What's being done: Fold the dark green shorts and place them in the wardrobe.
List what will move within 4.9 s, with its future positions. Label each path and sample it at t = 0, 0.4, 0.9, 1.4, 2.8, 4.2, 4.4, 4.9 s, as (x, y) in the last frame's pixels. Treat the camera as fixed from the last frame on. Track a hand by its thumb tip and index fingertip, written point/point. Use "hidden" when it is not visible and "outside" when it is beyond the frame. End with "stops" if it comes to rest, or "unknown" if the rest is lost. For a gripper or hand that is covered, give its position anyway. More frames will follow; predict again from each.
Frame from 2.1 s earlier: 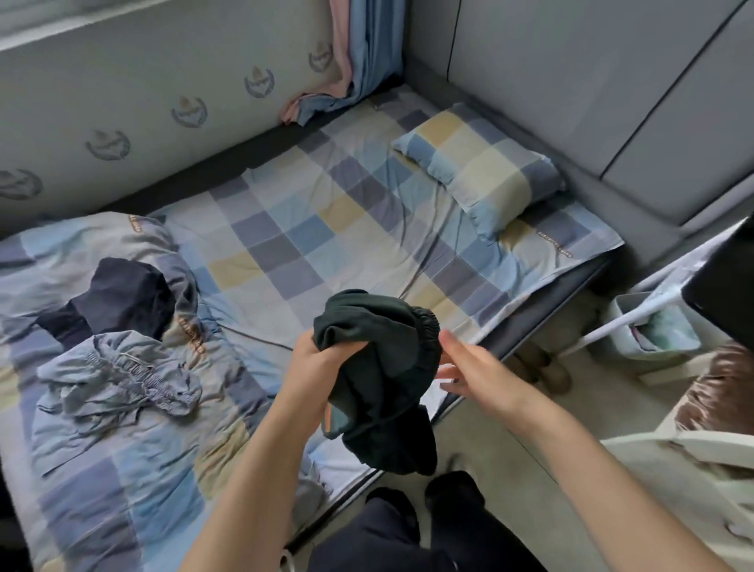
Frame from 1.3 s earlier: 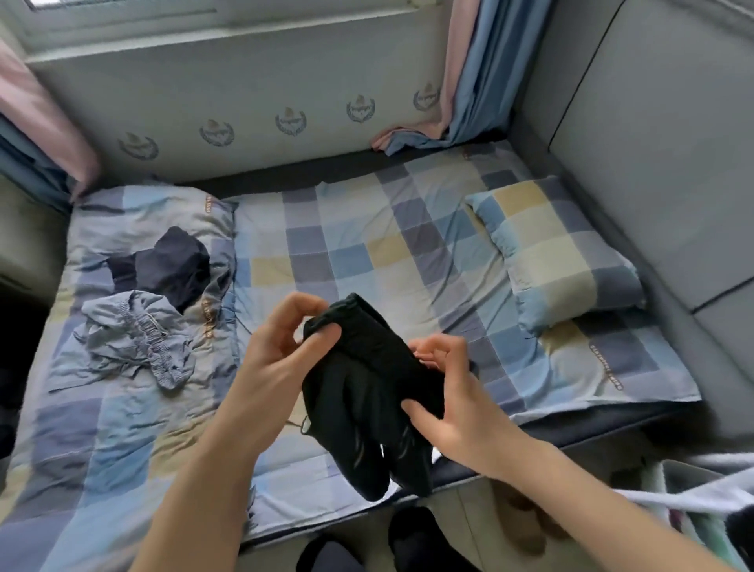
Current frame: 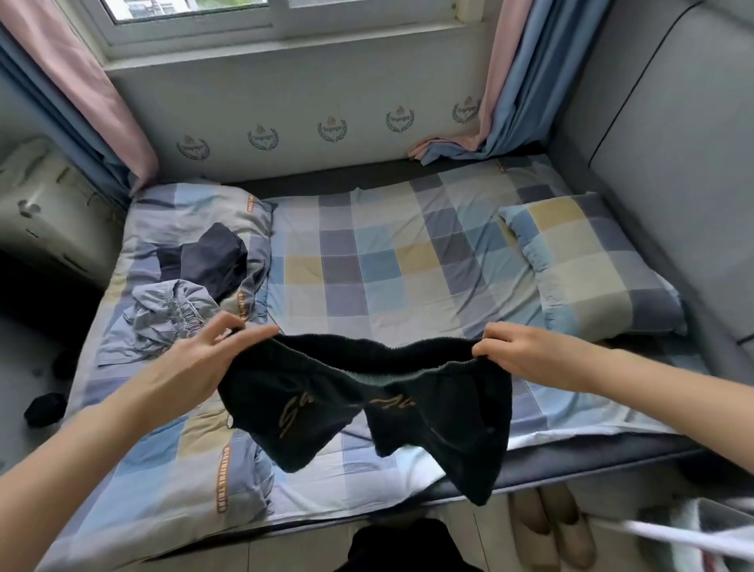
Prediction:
dark green shorts: (371, 395) (378, 385) (388, 362) (394, 442) (395, 386) (388, 382) (387, 383) (368, 387)
left hand: (235, 354)/(275, 328) (258, 357)/(280, 341) (254, 331)/(247, 325) (259, 426)/(276, 402) (328, 330)/(329, 310) (451, 400)/(454, 400) (453, 404)/(456, 407) (371, 418)/(373, 422)
right hand: (499, 356)/(474, 354) (513, 350)/(508, 351) (513, 308)/(523, 306) (511, 373)/(500, 374) (439, 297)/(439, 288) (462, 381)/(459, 385) (450, 337)/(452, 347) (396, 314)/(398, 313)

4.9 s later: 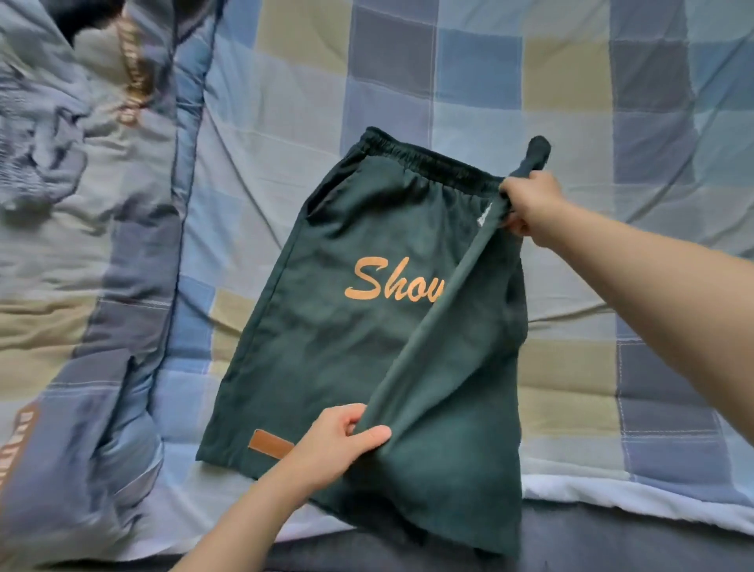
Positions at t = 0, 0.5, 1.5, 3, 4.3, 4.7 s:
dark green shorts: (395, 342) (349, 330) (360, 314) (378, 334) (384, 343) (395, 339)
left hand: (392, 432)/(393, 434) (214, 404)/(209, 409) (244, 409)/(241, 407) (247, 461)/(257, 444) (431, 429)/(434, 448) (369, 443)/(363, 377)
right hand: (508, 192)/(512, 190) (342, 127)/(344, 148) (431, 332)/(431, 340) (443, 479)/(430, 455) (460, 447)/(482, 427) (537, 441)/(529, 426)

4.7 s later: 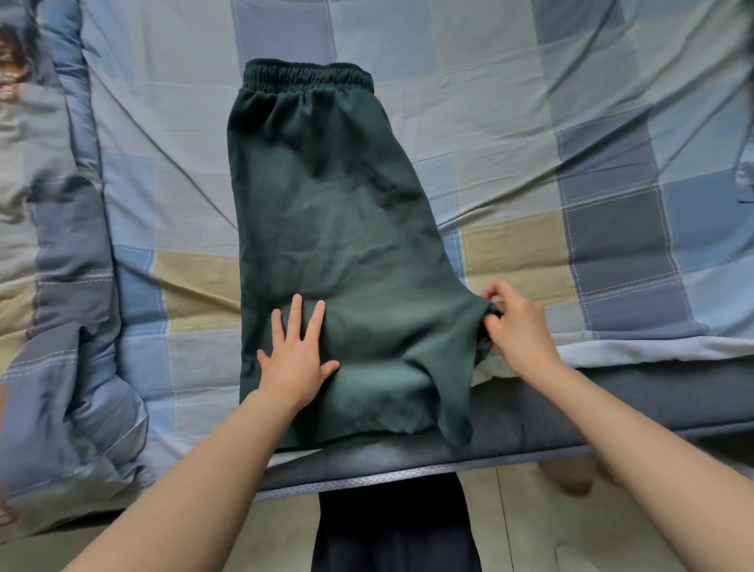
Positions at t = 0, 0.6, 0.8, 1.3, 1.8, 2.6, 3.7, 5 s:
dark green shorts: (342, 259) (342, 256) (343, 255) (343, 255) (340, 257) (322, 256) (324, 252) (321, 197)
left hand: (338, 361)/(319, 302) (340, 366)/(318, 303) (339, 366)/(319, 303) (337, 367)/(318, 301) (450, 439)/(467, 382) (406, 394)/(402, 398) (251, 360)/(280, 348) (232, 251)/(234, 279)
right hand: (491, 318)/(481, 307) (449, 339)/(429, 349) (450, 372)/(436, 380) (483, 387)/(511, 421) (456, 304)/(472, 295) (377, 305)/(390, 312) (398, 366)/(388, 357) (408, 255)/(396, 246)

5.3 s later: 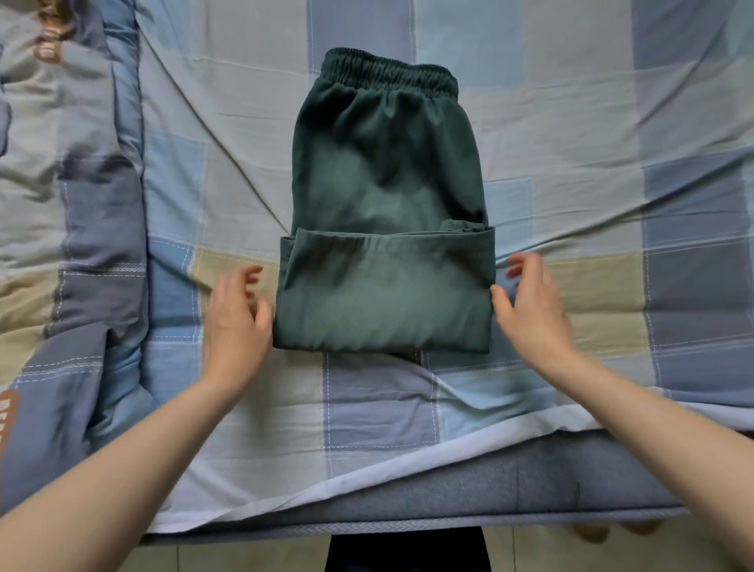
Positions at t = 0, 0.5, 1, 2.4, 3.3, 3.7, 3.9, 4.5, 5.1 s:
dark green shorts: (386, 210) (387, 205) (396, 349) (384, 329) hidden hidden hidden hidden hidden
left hand: (259, 296)/(261, 269) (298, 265)/(347, 260) (294, 413)/(360, 410) (347, 360)/(315, 321) unknown
right hand: (502, 284)/(507, 264) (474, 268)/(423, 271) (518, 396)/(446, 392) (429, 334)/(450, 284) unknown

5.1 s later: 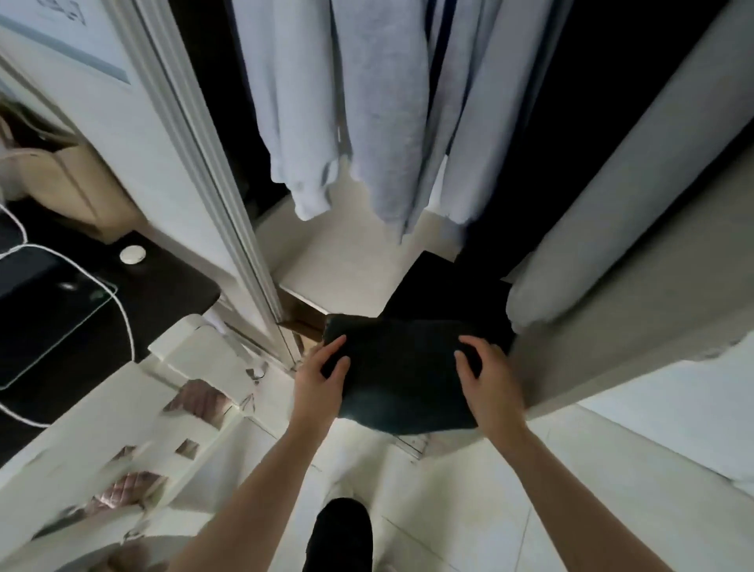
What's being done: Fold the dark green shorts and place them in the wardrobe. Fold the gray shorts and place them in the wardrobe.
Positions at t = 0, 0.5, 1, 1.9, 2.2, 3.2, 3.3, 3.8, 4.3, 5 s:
dark green shorts: (403, 372) (436, 319) (444, 313) (438, 314) (438, 314) hidden hidden hidden hidden hidden
left hand: (345, 356)/(347, 334) (378, 332)/(395, 294) (389, 314)/(418, 295) (380, 355)/(383, 319) (344, 404)/(337, 385) unknown
right hand: (458, 353)/(460, 339) (468, 366)/(486, 326) (477, 367)/(475, 344) (444, 413)/(452, 374) (420, 435)/(420, 401) outside unknown

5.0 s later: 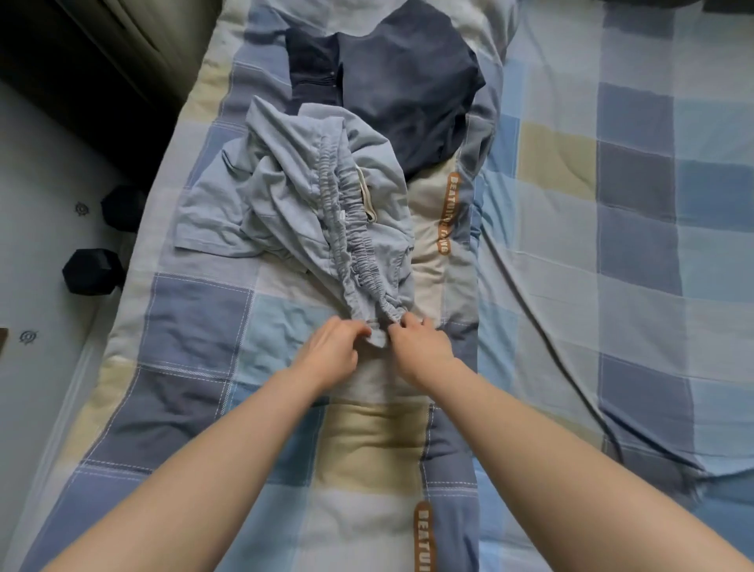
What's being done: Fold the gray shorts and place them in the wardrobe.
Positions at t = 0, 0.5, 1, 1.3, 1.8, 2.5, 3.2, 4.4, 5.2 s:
light gray drawstring shorts: (309, 206) (326, 268) hidden hidden hidden hidden hidden hidden outside
left hand: (343, 350)/(366, 331) (397, 471)/(396, 439) unknown
right hand: (405, 346)/(395, 329) (405, 467)/(408, 461) outside unknown

